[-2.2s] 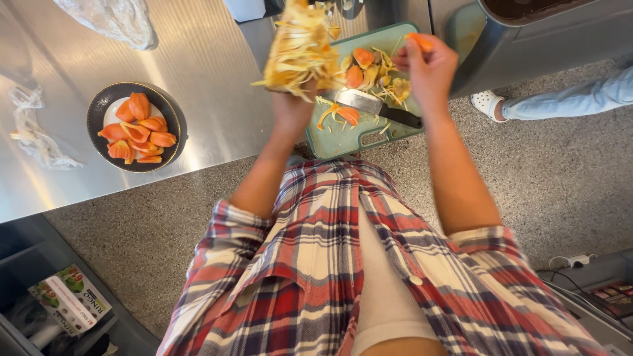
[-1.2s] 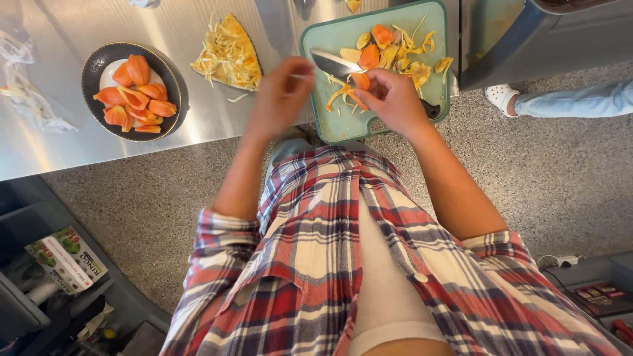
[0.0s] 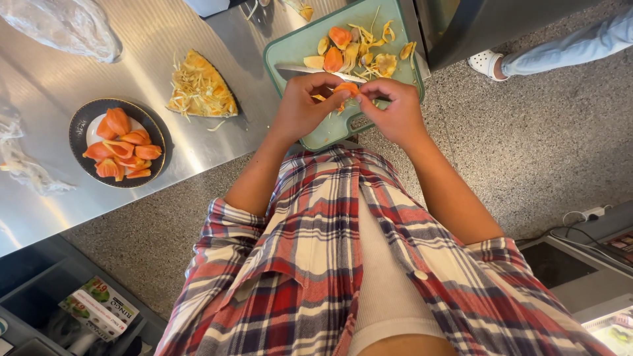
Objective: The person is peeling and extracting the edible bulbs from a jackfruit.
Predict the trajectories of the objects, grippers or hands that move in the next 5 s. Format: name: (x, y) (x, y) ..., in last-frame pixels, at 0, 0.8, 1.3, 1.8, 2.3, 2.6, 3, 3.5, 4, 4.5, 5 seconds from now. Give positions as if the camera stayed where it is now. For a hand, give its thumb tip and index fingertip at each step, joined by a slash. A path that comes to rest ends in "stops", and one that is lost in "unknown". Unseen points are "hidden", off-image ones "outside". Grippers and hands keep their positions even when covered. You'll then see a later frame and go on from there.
orange jackfruit bulb: (339, 101) (339, 101) (328, 100) (339, 81) (365, 58) (375, 64) (374, 57) (364, 58) (335, 59) (350, 57) (324, 69)
left hand: (346, 94)/(347, 88) outside/(384, 323) (308, 71)/(307, 59) (338, 97)/(336, 77) (346, 84)/(351, 58) (351, 92)/(359, 68) (349, 87)/(358, 67) (351, 89)/(355, 66) (343, 82)/(334, 58) (346, 81)/(349, 77) (321, 92)/(312, 72)
right hand: (359, 98)/(362, 93) (337, 118)/(336, 115) (335, 113)/(336, 96) (343, 99)/(345, 77) (359, 89)/(366, 80) (364, 100)/(369, 94) (372, 96)/(379, 82) (364, 89)/(379, 75) (361, 88)/(375, 54) (345, 94)/(353, 60) (378, 103)/(371, 72)

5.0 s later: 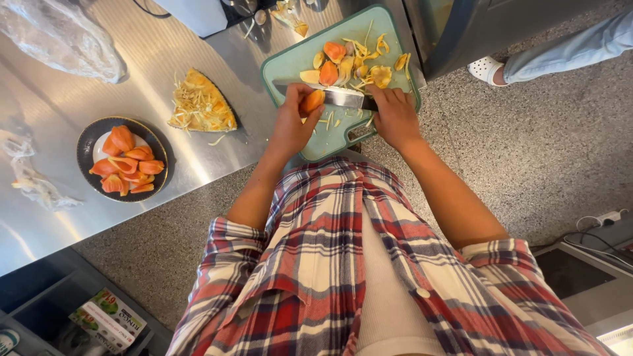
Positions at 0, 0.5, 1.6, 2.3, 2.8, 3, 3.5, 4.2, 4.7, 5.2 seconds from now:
black-handled knife: (351, 99) (353, 79) (331, 112) (349, 119) (352, 115) (350, 117) (350, 95) (304, 97) stops
orange jackfruit bulb: (313, 101) (305, 100) (303, 100) (303, 98) (306, 96) (289, 92) (288, 91) (326, 96) (345, 103) (348, 112)
left hand: (321, 108)/(311, 89) (313, 106)/(309, 94) (309, 99)/(299, 99) (306, 101)/(300, 101) (310, 104)/(302, 92) (297, 95)/(291, 86) (276, 82)/(292, 76) (323, 103)/(329, 66) (338, 114)/(337, 66) (343, 122)/(345, 77)
right hand: (378, 116)/(369, 86) (373, 119)/(376, 102) (355, 142)/(357, 130) (378, 147)/(378, 133) (381, 148)/(381, 134) (378, 147)/(379, 132) (371, 133)/(373, 122) (343, 110)/(338, 88) (351, 111)/(344, 96) (353, 121)/(344, 108)

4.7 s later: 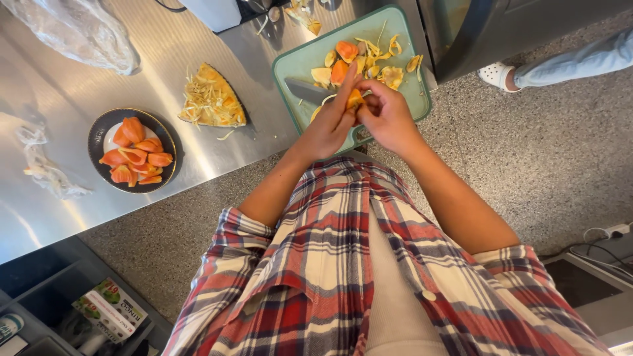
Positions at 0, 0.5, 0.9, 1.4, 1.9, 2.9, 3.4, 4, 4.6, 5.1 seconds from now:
orange jackfruit bulb: (354, 100) (356, 109) (356, 111) (351, 118) (348, 114) (350, 108) (325, 115) (144, 178) (111, 129) (111, 129)
left hand: (347, 111)/(348, 62) (351, 119)/(356, 74) (353, 116)/(356, 83) (348, 104)/(358, 97) (350, 114)/(360, 107) (348, 110)/(362, 95) (320, 113)/(323, 93) (188, 170)/(164, 169) (173, 152)/(162, 152) (325, 103)/(325, 89)
right hand: (359, 108)/(353, 93) (361, 119)/(353, 105) (351, 115)/(346, 113) (356, 120)/(350, 94) (352, 117)/(347, 99) (391, 80)/(386, 78) (352, 111)/(348, 102) (247, 166)/(244, 166) (243, 133)/(245, 133) (366, 67)/(368, 47)

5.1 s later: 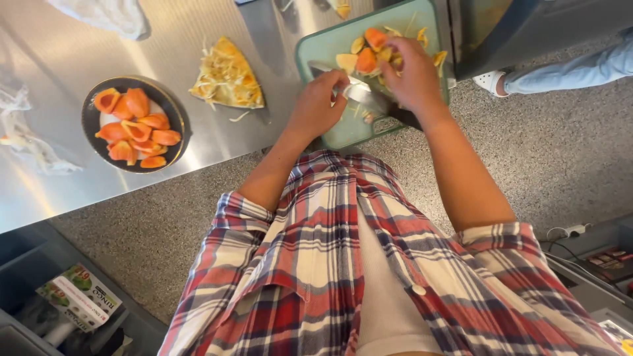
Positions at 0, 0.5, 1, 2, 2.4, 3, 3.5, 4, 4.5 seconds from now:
orange jackfruit bulb: (376, 39) (381, 34) (381, 67) (412, 81) (417, 88) (401, 96) (387, 86) (364, 96) (373, 105)
left hand: (341, 95)/(343, 81) (358, 79)/(354, 62) (376, 79)/(381, 46) (408, 98)/(426, 62) (418, 102)/(427, 64) (407, 97)/(406, 82) (393, 88)/(393, 78) (378, 102)/(372, 84) (382, 117)/(376, 73)
right hand: (382, 63)/(387, 43) (379, 45)/(377, 27) (384, 74)/(391, 58) (419, 91)/(438, 86) (423, 97)/(445, 87) (410, 96)/(421, 88) (399, 83)/(408, 73) (401, 91)/(397, 69) (394, 97)/(387, 92)

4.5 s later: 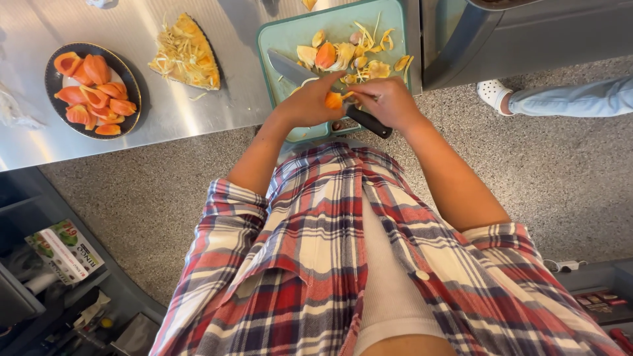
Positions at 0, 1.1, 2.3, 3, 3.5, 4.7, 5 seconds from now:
black-handled knife: (341, 105) (333, 88) (301, 56) (345, 85) (313, 74) stops
orange jackfruit bulb: (334, 100) (265, 75) (300, 60) (288, 79) (328, 79) (350, 86) (352, 87)
left hand: (342, 114)/(342, 68) (232, 59)/(256, 44) (267, 35)/(301, 20) (260, 53)/(288, 49) (313, 54)/(327, 47) (348, 99)/(362, 57) (347, 91)/(362, 67)
right hand: (355, 94)/(349, 89) (365, 112)/(361, 82) (333, 111)/(336, 92) (375, 114)/(380, 89) (333, 93)/(332, 63) (355, 98)/(345, 85) (357, 105)/(347, 88)

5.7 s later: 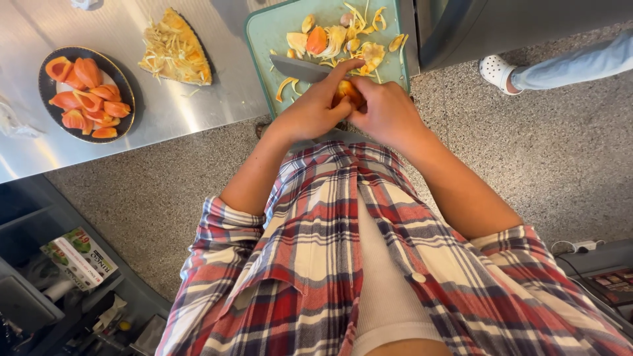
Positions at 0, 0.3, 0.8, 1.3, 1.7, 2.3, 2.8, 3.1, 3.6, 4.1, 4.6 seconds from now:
orange jackfruit bulb: (348, 92) (343, 91) (346, 93) (347, 88) (337, 89) (334, 79) (333, 71) (333, 75) (336, 89) (226, 95) (137, 112)
left hand: (347, 104)/(362, 60) (344, 102)/(359, 58) (346, 114)/(358, 66) (338, 107)/(353, 70) (346, 101)/(351, 76) (336, 100)/(359, 74) (332, 97)/(351, 70) (337, 88)/(348, 80) (333, 92)/(347, 90) (222, 94)/(221, 76) (145, 112)/(127, 97)
right hand: (349, 110)/(351, 90) (347, 107)/(344, 84) (358, 94)/(349, 99) (362, 88)/(346, 93) (349, 102)/(344, 83) (345, 99)/(341, 85) (339, 84)/(344, 71) (340, 84)/(339, 82) (367, 62)/(360, 64) (306, 48)/(318, 62) (279, 49)/(271, 39)

